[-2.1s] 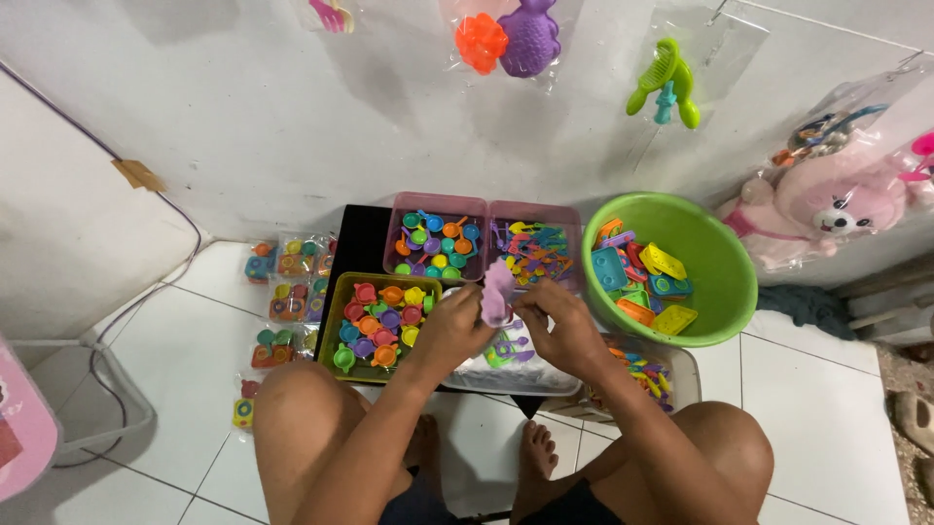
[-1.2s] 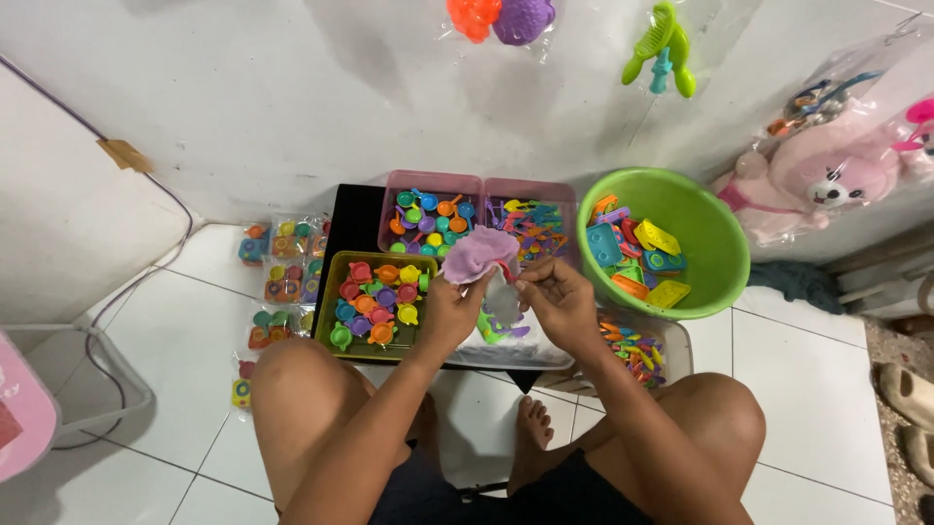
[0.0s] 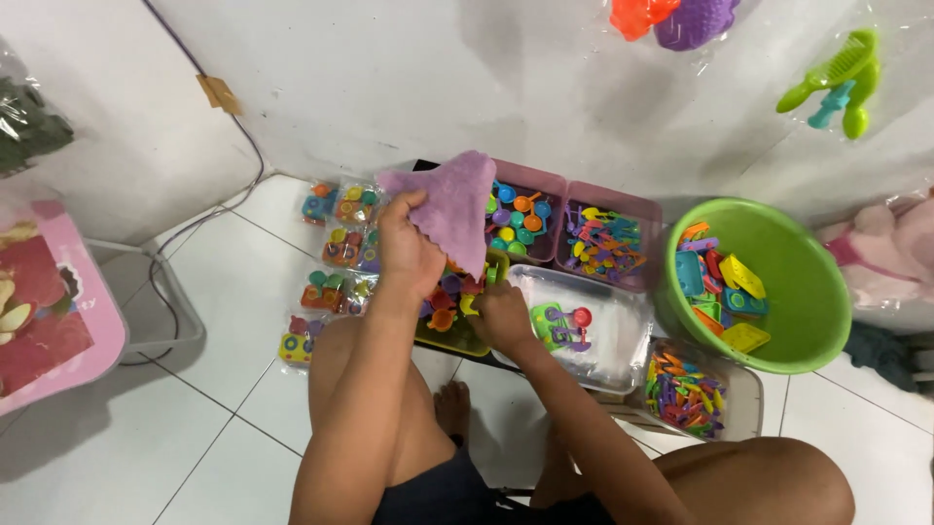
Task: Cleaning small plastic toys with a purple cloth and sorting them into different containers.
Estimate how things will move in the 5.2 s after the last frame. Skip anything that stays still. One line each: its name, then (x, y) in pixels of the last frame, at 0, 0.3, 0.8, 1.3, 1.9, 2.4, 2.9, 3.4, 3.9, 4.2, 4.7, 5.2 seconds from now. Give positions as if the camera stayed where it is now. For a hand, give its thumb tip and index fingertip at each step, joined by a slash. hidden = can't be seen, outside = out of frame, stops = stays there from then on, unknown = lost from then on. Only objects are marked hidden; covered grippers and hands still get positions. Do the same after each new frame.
purple cloth: (450, 207) (455, 207) (538, 256) (571, 296) (575, 303) (563, 303) (570, 312) (566, 314) (564, 319) (571, 310) (577, 311) (583, 323)
yellow toy cup: (468, 303) (472, 302) (606, 273) (654, 311) (671, 335) (665, 331) (669, 332) (649, 322) (651, 326) (653, 326) (662, 331) (668, 337)
left hand: (421, 188)/(429, 181) (416, 185)/(424, 181) (504, 231)/(524, 228) (562, 314)/(579, 296) (597, 316)/(566, 328) (588, 310)/(577, 306) (587, 311)/(579, 313) (581, 311)/(567, 328) (578, 308)/(564, 327) (578, 307)/(583, 293) (581, 309)/(585, 311) (599, 297)/(592, 314)
right hand: (471, 318)/(477, 310) (472, 314)/(477, 311) (578, 283)/(590, 250) (603, 308)/(622, 288) (598, 327)/(607, 305) (597, 324)/(607, 305) (601, 327)/(612, 302) (597, 324)/(609, 302) (597, 325)/(603, 302) (596, 324)/(604, 297) (599, 330)/(608, 304) (609, 323)/(618, 293)

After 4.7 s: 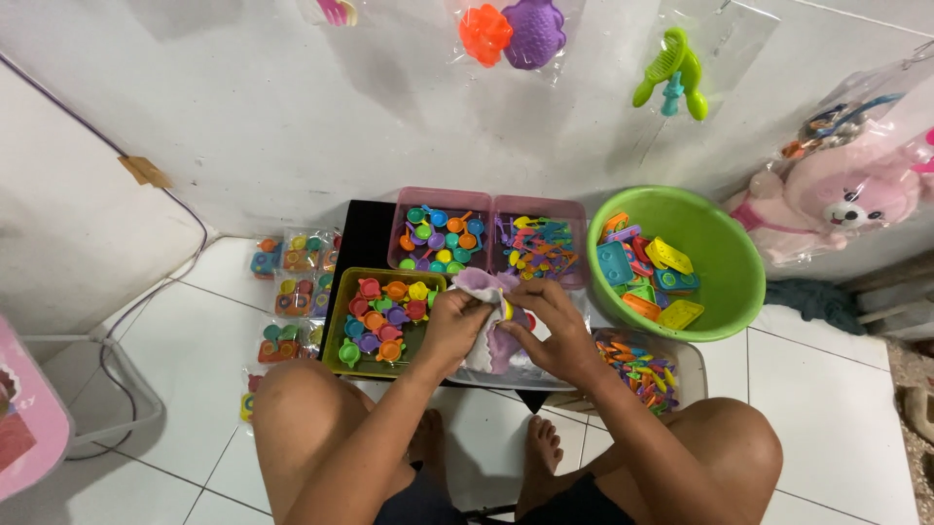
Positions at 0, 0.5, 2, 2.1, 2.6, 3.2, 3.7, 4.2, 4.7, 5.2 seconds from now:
purple cloth: (492, 309) (494, 319) (500, 309) (497, 307) (498, 310) (496, 309) (499, 297) (498, 282) (485, 278) (491, 295)
yellow toy cup: (508, 309) (508, 309) (507, 293) (505, 293) (507, 300) (507, 296) (506, 304) (514, 294) (501, 285) (502, 289)
left hand: (495, 307)/(499, 308) (504, 292)/(500, 309) (486, 285)/(483, 293) (486, 285)/(482, 295) (486, 287)/(483, 295) (489, 292)/(495, 293) (494, 288)/(499, 292) (499, 298)/(500, 304) (492, 287)/(501, 299) (501, 300)/(495, 283)
right hand: (504, 323)/(506, 297) (510, 314)/(510, 285) (527, 298)/(512, 302) (514, 307)/(506, 301) (513, 308)/(508, 313) (512, 305)/(508, 308) (503, 314)/(503, 316) (509, 306)/(511, 306) (500, 320)/(516, 280) (524, 293)/(514, 292)

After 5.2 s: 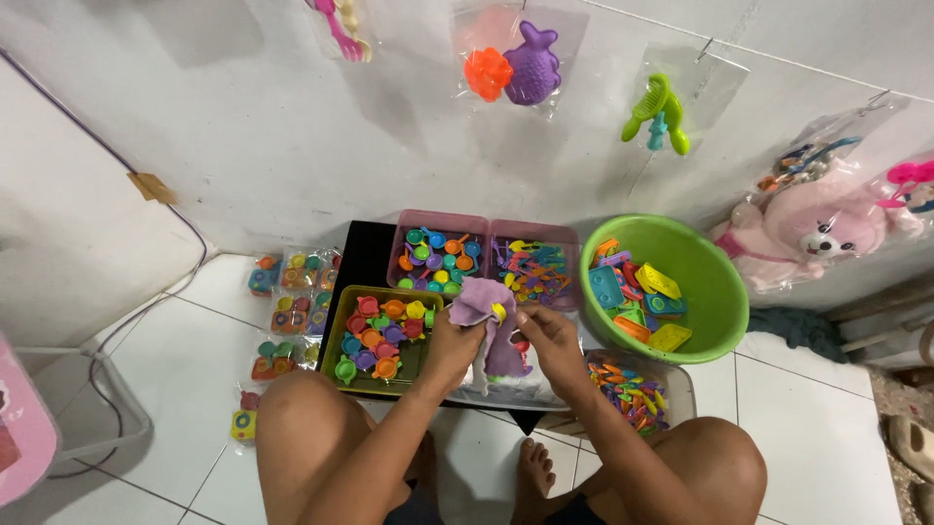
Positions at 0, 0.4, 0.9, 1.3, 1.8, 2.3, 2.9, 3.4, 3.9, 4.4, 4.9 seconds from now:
purple cloth: (487, 316) (498, 319) (498, 324) (495, 328) (499, 310) (496, 320) (508, 313) (509, 303) (523, 298) (523, 299) (519, 309)
yellow toy cup: (498, 311) (503, 326) (503, 327) (504, 334) (509, 331) (502, 325) (514, 316) (524, 310) (516, 315) (507, 325) (507, 322)
left hand: (496, 322)/(491, 305) (503, 327)/(500, 323) (502, 327)/(495, 323) (496, 335)/(496, 330) (497, 327)/(494, 320) (494, 327)/(498, 319) (499, 325)/(498, 298) (477, 313)/(474, 278) (516, 326)/(520, 310) (505, 329)/(519, 322) (505, 317)/(502, 313)
right hand: (518, 315)/(509, 314) (526, 305)/(517, 309) (527, 315)/(527, 331) (508, 333)/(518, 320) (508, 314)/(512, 313) (503, 332)/(510, 313) (516, 323)/(521, 308) (528, 313)/(540, 299) (520, 321)/(528, 313) (517, 329)/(523, 310) (515, 332)/(509, 326)

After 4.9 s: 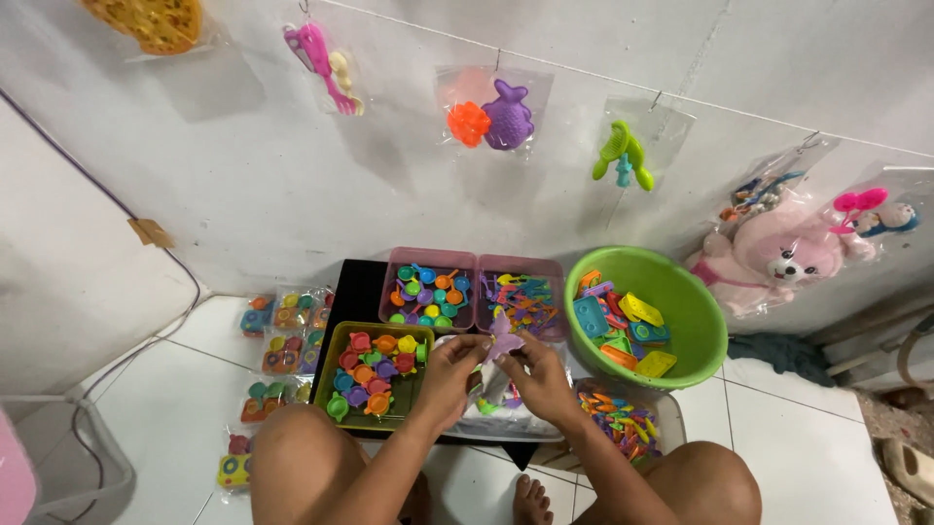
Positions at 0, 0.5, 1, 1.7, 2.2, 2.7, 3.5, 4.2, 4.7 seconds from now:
purple cloth: (504, 340) (500, 332) (507, 333) (508, 334) (518, 324) (538, 312) (498, 335) (506, 320) (509, 322)
yellow toy cup: (492, 352) (492, 349) (492, 345) (491, 350) (508, 329) (519, 327) hidden hidden (496, 340)
left hand: (490, 347)/(488, 344) (485, 352)/(485, 342) (493, 353)/(489, 342) (491, 363)/(496, 339) (512, 357)/(507, 325) (522, 348)/(520, 313) (495, 361)/(499, 332) (497, 351)/(500, 329) (504, 348)/(494, 328)
right hand: (501, 362)/(494, 356) (495, 345)/(496, 365) (505, 348)/(501, 363) (501, 349)/(506, 342) (513, 343)/(530, 342) (529, 330)/(548, 325) (498, 353)/(497, 336) (509, 341)/(507, 324) (512, 341)/(519, 341)

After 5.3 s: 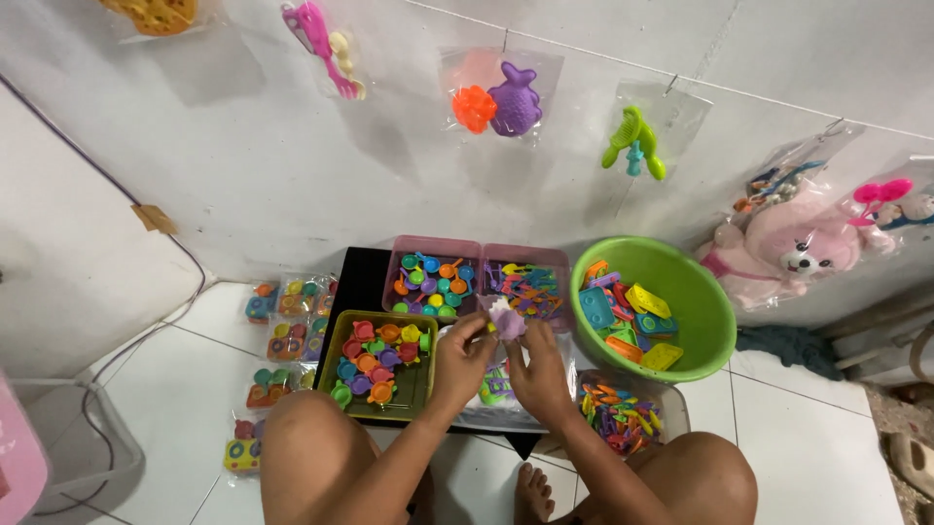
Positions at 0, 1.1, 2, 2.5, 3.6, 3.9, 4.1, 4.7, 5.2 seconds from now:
purple cloth: (505, 319) (521, 323) (518, 332) (549, 322) (531, 354) (521, 365) (516, 371) (481, 356) (471, 357)
yellow toy cup: (490, 327) (502, 319) (493, 337) (493, 359) hidden hidden hidden hidden hidden
left hand: (496, 338)/(496, 318) (501, 331)/(505, 309) (490, 346)/(502, 332) (492, 371)/(491, 360) (458, 327)/(491, 349) (485, 339)/(499, 347) (490, 343)/(504, 350) (441, 354)/(453, 361) (489, 343)/(503, 351)
right hand: (510, 339)/(507, 337) (539, 319)/(528, 317) (528, 338)/(528, 343) (605, 306)/(569, 299) (571, 320)/(577, 334) (543, 343)/(543, 347) (548, 344)/(548, 341) (603, 414)/(605, 406) (585, 393)/(586, 391)

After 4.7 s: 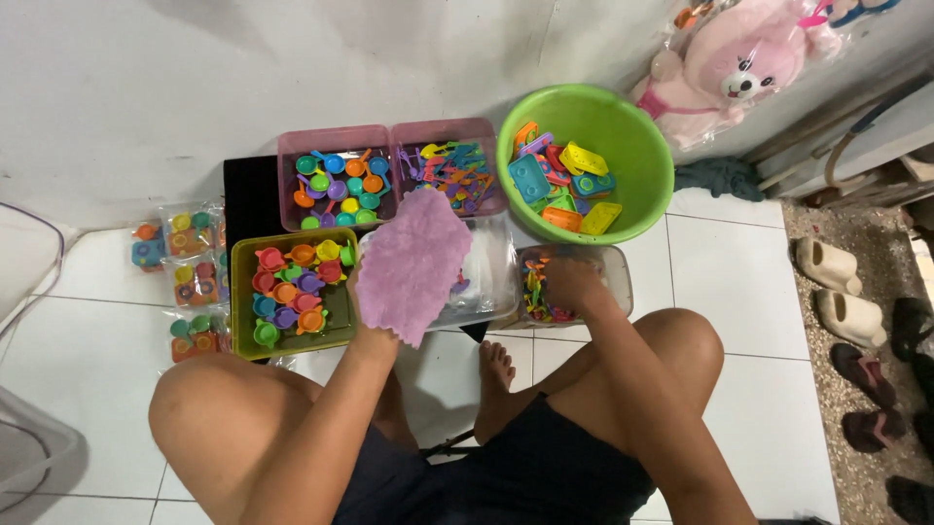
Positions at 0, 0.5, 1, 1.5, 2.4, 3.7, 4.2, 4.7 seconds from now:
purple cloth: (412, 264) (396, 271) (428, 289) (418, 297) (417, 313) (417, 313) (421, 304) (421, 307)
small purple toy utensil: hidden hidden (467, 272) (413, 298) (423, 294) (416, 295) (423, 291) (429, 290)
left hand: (365, 271)/(381, 276) (414, 250)/(432, 256) (398, 242)/(417, 248) (372, 254)/(411, 264) (375, 255)/(416, 281) (373, 270)/(413, 284) (378, 275)/(419, 274) (378, 275)/(421, 272)
right hand: (551, 292)/(553, 283) (531, 278)/(532, 275) (470, 284)/(466, 273) (429, 292)/(415, 298) (443, 285)/(426, 296) (426, 300)/(419, 313) (436, 290)/(426, 306) (442, 285)/(433, 300)

